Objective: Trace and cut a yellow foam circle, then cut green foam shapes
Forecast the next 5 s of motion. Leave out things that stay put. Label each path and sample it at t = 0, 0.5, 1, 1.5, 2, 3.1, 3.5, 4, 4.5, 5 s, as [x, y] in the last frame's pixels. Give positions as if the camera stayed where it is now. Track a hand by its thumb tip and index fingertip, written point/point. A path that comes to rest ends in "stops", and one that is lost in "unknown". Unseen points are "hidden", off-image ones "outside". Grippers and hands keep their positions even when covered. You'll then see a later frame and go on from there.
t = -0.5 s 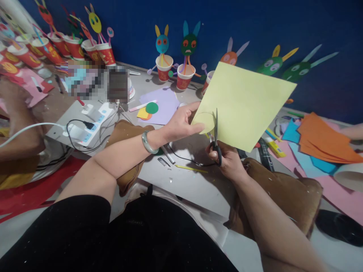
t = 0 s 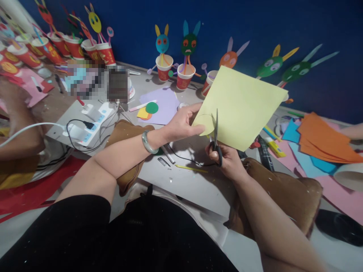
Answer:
pale yellow foam sheet: [239, 107] [240, 107] [246, 108] [246, 112] [239, 104] [240, 106] [242, 108] [242, 110] [242, 116] [244, 118]
left hand: [209, 129]/[215, 115] [206, 129]/[214, 115] [207, 129]/[214, 112] [206, 127]/[216, 107] [205, 130]/[211, 117] [211, 129]/[216, 110] [210, 130]/[217, 110] [212, 130]/[217, 109] [209, 125]/[216, 104] [210, 125]/[216, 103]

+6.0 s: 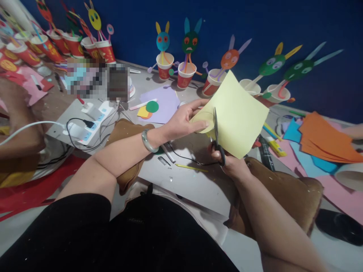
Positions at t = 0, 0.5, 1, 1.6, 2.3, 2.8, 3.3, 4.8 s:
pale yellow foam sheet: [234, 115] [245, 114] [219, 109] [206, 107] [220, 115] [222, 107] [221, 111] [220, 105]
black-handled scissors: [217, 140] [220, 138] [209, 152] [217, 142] [214, 143] [215, 141] stops
left hand: [213, 123]/[215, 104] [227, 129]/[215, 121] [199, 101]/[199, 99] [202, 106]/[200, 105] [207, 112]/[202, 109] [206, 113]/[201, 112] [208, 113]/[201, 112] [215, 116]/[208, 117]
right hand: [208, 148]/[212, 152] [210, 145]/[210, 151] [197, 158]/[206, 160] [219, 157]/[215, 160] [216, 155]/[212, 160] [218, 153]/[213, 160] [220, 153]/[212, 160] [217, 156]/[215, 161]

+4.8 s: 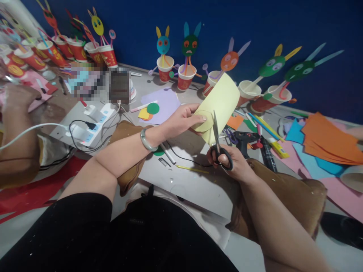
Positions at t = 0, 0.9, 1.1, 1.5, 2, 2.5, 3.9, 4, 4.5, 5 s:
pale yellow foam sheet: [220, 107] [225, 106] [225, 106] [222, 107] [226, 106] [228, 106] [223, 109] [223, 109] [224, 109] [228, 109]
left hand: [214, 117]/[208, 118] [214, 115]/[208, 118] [215, 116]/[208, 118] [216, 121]/[206, 122] [215, 126]/[208, 124] [214, 125]/[208, 124] [216, 129]/[206, 127] [216, 129]/[205, 127] [216, 127]/[205, 125] [218, 135]/[204, 130]

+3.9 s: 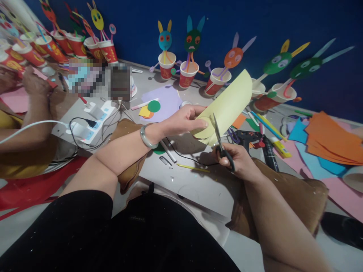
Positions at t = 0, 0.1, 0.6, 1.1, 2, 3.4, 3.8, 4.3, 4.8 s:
pale yellow foam sheet: [226, 107] [226, 107] [228, 107] [231, 107] [240, 112] [240, 114] [238, 114] [225, 117] [215, 119]

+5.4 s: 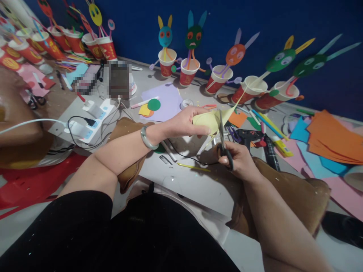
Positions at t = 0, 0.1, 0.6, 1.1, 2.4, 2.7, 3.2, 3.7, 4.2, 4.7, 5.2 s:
pale yellow foam sheet: [216, 120] [216, 120] [215, 120] [215, 120] [215, 121] [215, 121] [214, 120] [215, 125] [220, 127] stops
left hand: [220, 135]/[210, 129] [219, 135]/[210, 129] [219, 134]/[208, 129] [219, 134]/[209, 128] [216, 135]/[209, 130] [217, 136]/[210, 129] [229, 129]/[207, 128] [225, 132]/[201, 128] [221, 133]/[199, 130] [218, 133]/[203, 131] [218, 133]/[203, 131]

